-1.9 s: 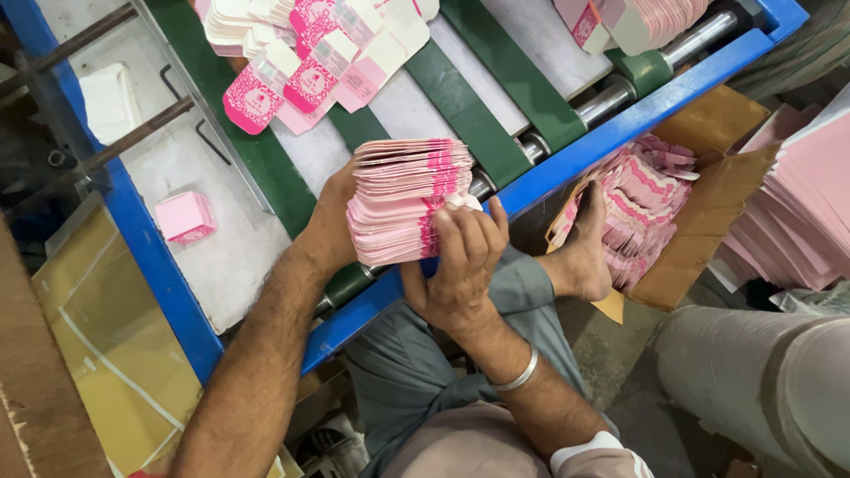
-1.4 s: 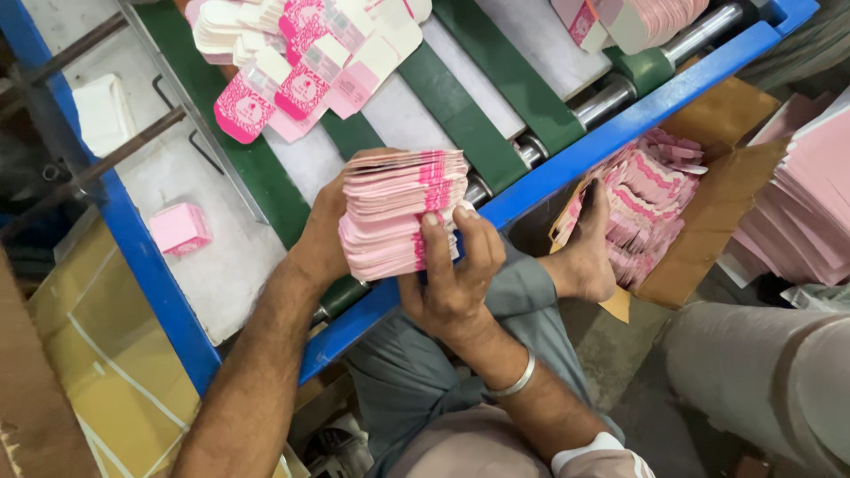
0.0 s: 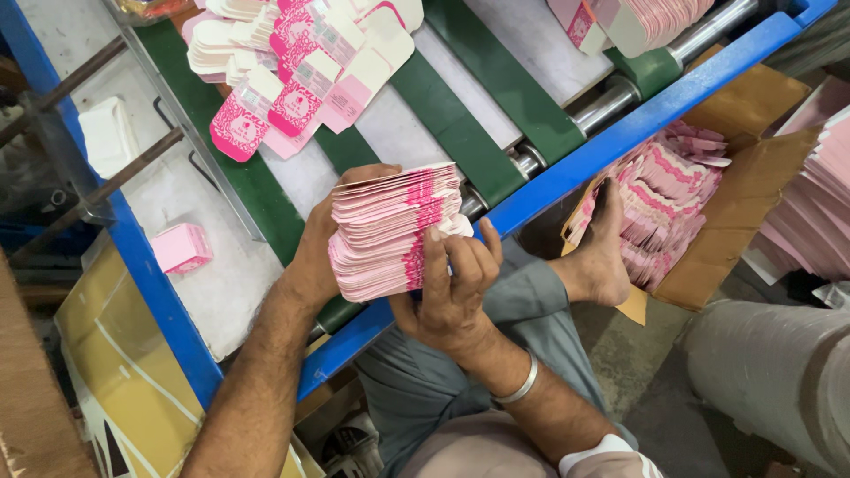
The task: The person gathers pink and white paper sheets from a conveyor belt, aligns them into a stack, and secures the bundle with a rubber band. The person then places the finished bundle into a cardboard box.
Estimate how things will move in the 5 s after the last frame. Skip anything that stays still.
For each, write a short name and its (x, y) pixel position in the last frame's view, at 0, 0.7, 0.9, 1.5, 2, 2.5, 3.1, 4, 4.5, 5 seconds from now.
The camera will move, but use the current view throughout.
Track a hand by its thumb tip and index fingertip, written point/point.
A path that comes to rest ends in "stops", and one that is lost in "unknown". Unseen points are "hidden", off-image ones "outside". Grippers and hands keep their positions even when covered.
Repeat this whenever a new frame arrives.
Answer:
right hand: (392, 268)/(433, 230) (393, 266)/(426, 230) (392, 266)/(422, 233) (392, 265)/(421, 234) (384, 268)/(430, 223) (384, 264)/(426, 219) (379, 266)/(421, 227) (376, 272)/(425, 228) (376, 268)/(427, 211) (372, 270)/(422, 222)

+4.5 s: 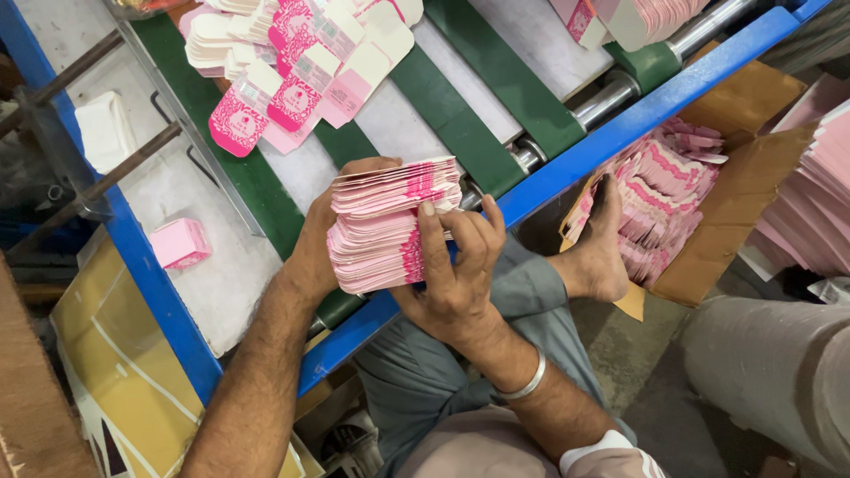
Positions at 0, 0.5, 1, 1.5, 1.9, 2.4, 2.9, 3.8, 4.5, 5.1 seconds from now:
right hand: (378, 264)/(427, 205) (373, 266)/(422, 216) (377, 268)/(425, 221) (376, 271)/(424, 224) (383, 272)/(448, 207) (383, 273)/(441, 214) (392, 275)/(435, 217) (391, 269)/(434, 209) stops

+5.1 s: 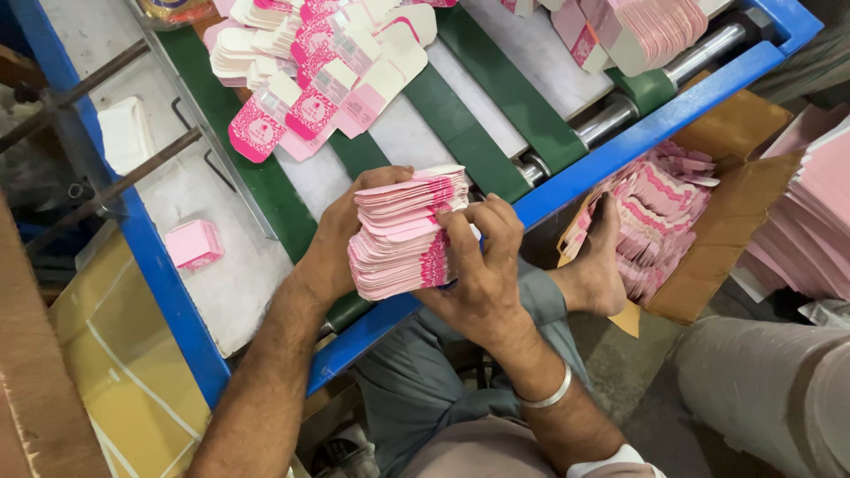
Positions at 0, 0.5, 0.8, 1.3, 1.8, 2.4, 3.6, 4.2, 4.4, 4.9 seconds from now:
thick stack of pink and white flat cartons: (405, 231) (407, 230) (407, 230) (407, 231) (407, 231) (395, 223) (387, 214) (377, 219) (378, 213) (369, 208)
few loose pink and white flat cartons: hidden hidden hidden hidden hidden (396, 172) (383, 163) (398, 133) (379, 50) (388, 77)
left hand: (418, 237)/(414, 187) (420, 237)/(418, 188) (419, 235)/(415, 186) (416, 234)/(415, 184) (417, 234)/(414, 183) (416, 243)/(399, 167) (334, 162)/(380, 160) (368, 124)/(361, 122) (344, 50)/(330, 54) (359, 58)/(351, 53)
right hand: (402, 271)/(442, 212) (403, 270)/(444, 213) (405, 271)/(444, 214) (408, 272)/(444, 213) (414, 272)/(444, 207) (400, 259)/(418, 180) (401, 258)/(390, 196) (397, 252)/(394, 194) (397, 249)/(397, 193) (394, 243)/(388, 183)

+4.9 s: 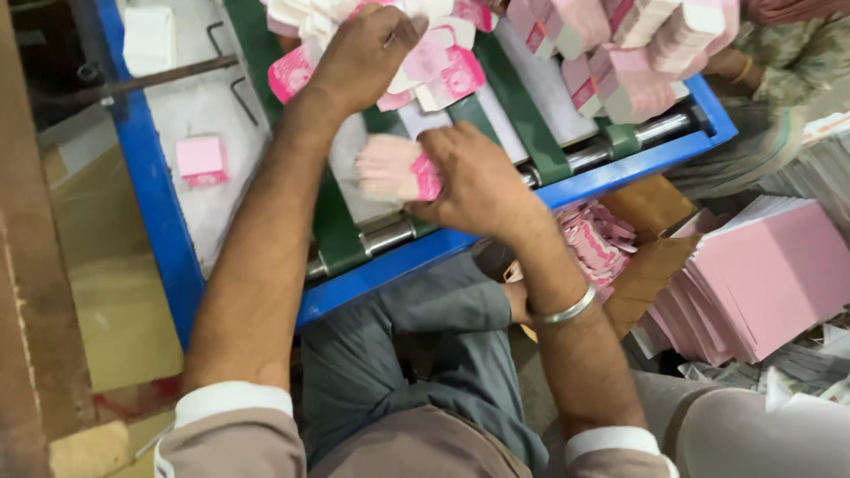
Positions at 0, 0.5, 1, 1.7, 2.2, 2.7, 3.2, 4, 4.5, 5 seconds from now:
thick stack of pink and white flat cartons: (401, 170) (413, 153) (426, 152) (422, 152) (430, 152) (441, 155) (462, 161) (453, 172) (448, 170) (294, 333)
left hand: (422, 37)/(409, 31) (404, 185)/(412, 115) (411, 182)/(404, 90) (398, 188)/(389, 95) (419, 195)/(398, 101) (449, 193)/(431, 114) (457, 185)/(442, 103) (457, 211)/(432, 141) (448, 203)/(425, 133) (272, 328)/(291, 301)
right hand: (415, 208)/(426, 151) (416, 190)/(424, 115) (448, 200)/(466, 116) (432, 205)/(450, 117) (427, 200)/(452, 126) (440, 198)/(434, 143) (438, 196)/(444, 141) (441, 212)/(460, 129) (471, 214)/(481, 132) (483, 102)/(482, 84)

